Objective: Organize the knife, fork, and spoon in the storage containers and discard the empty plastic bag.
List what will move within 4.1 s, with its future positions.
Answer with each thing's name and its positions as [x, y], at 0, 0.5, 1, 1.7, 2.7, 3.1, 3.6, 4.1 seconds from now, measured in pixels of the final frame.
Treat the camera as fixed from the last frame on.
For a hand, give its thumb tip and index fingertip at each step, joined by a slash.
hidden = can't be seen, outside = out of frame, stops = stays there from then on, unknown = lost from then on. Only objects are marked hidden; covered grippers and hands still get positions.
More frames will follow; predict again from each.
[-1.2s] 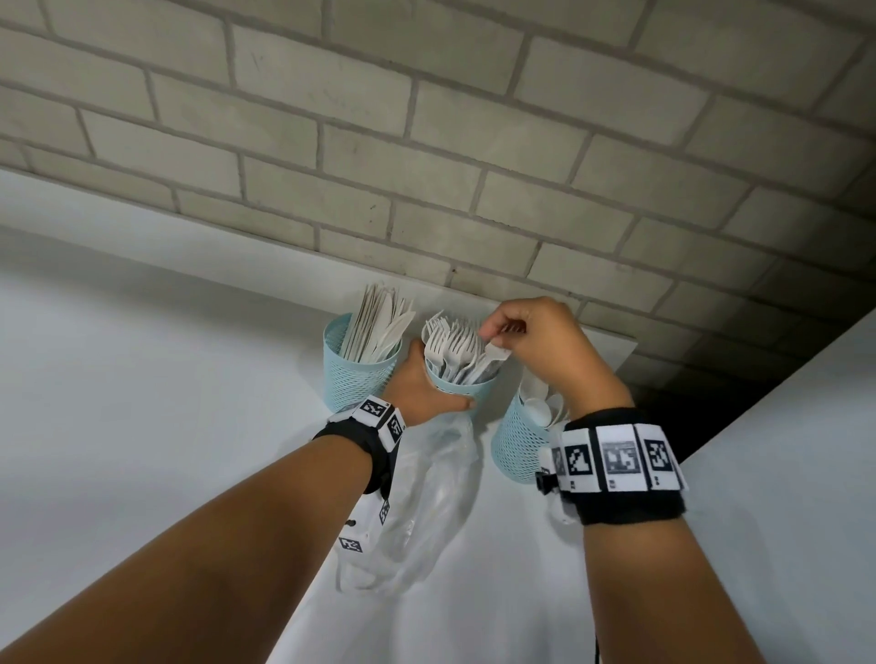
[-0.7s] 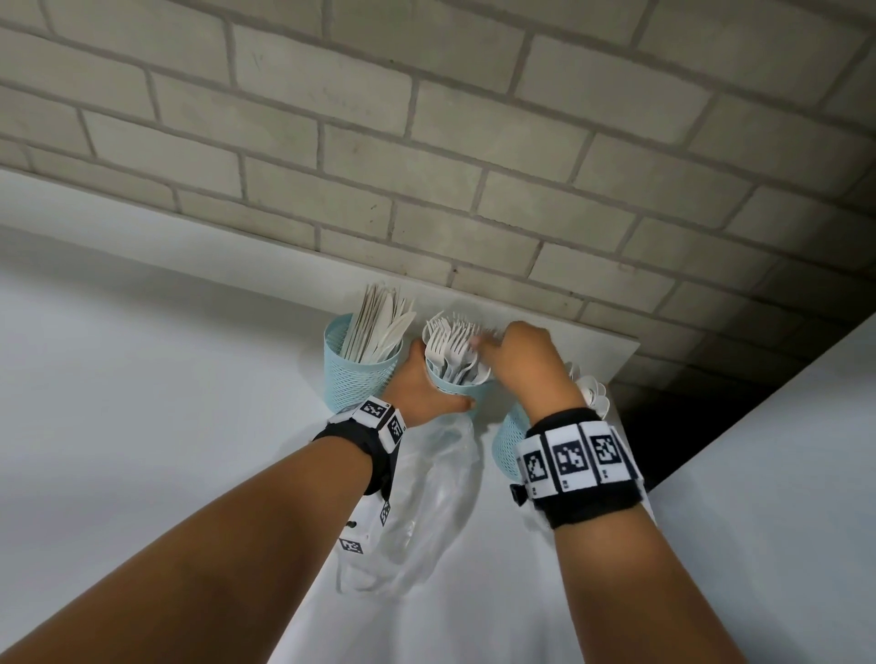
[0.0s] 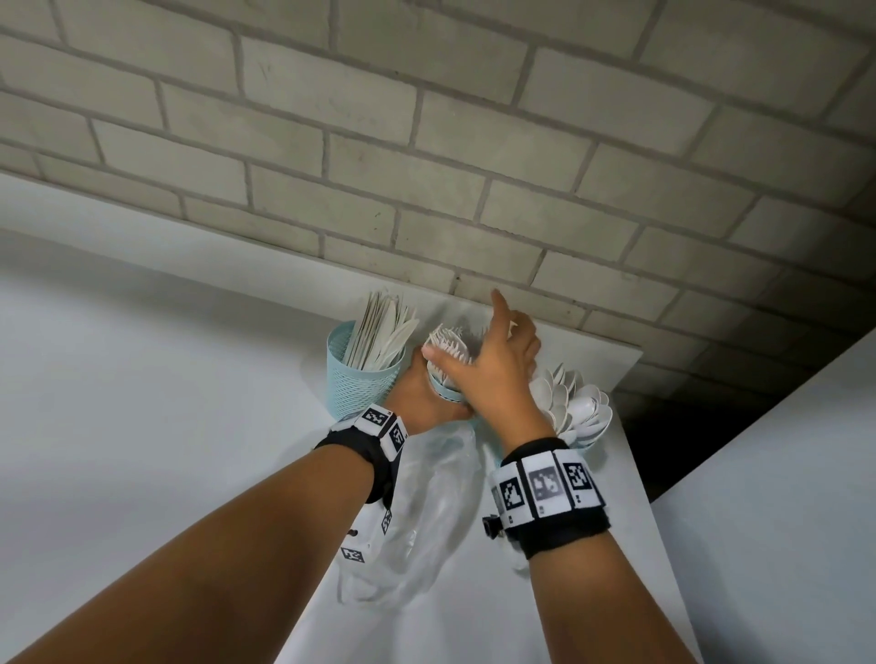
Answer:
bunch of white plastic forks: [448, 349] [447, 335] [447, 359] [466, 361] stops
bunch of white plastic spoons: [572, 405] [572, 405] [572, 405] [570, 411] [540, 387] [556, 399] [560, 396] [540, 382]
left hand: [475, 403]/[445, 348] [472, 415]/[441, 352] [476, 412]/[455, 361] [555, 479]/[531, 446] [560, 458]/[540, 399] [573, 467]/[533, 386] [575, 468]/[537, 384] [557, 461]/[535, 392]
right hand: [421, 348]/[487, 290] [424, 347]/[441, 321] [467, 322]/[461, 308] [556, 404]/[628, 366] [514, 386]/[535, 357] [536, 365]/[573, 352] [547, 422]/[577, 365] [510, 391]/[530, 344]

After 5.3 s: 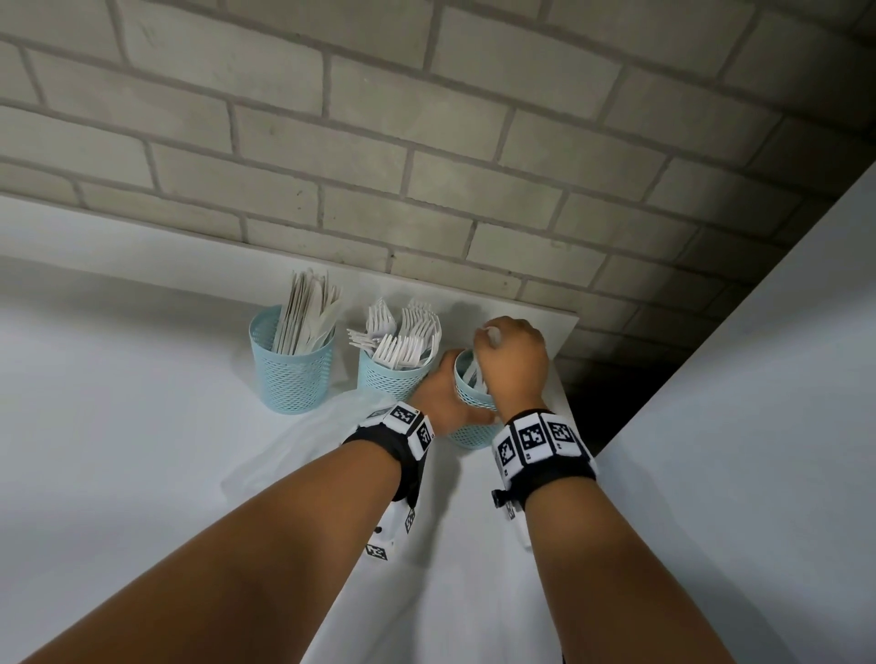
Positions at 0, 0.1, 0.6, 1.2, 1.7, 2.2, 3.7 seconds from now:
clear plastic bag: [304, 442] [304, 442] [304, 442] [304, 442] [333, 489] [328, 453] [366, 435]
bunch of white plastic spoons: [480, 360] [483, 358] [479, 356] [498, 374] stops
left hand: [499, 419]/[469, 353] [498, 418]/[469, 351] [488, 425]/[463, 429] [276, 392]/[217, 411] [309, 393]/[324, 441] [270, 376]/[263, 355] [358, 373]/[355, 401]
right hand: [483, 335]/[480, 340] [492, 330]/[491, 332] [484, 305]/[496, 291] [305, 414]/[336, 389] [351, 401]/[332, 430] [375, 384]/[324, 436] [361, 362]/[323, 406]

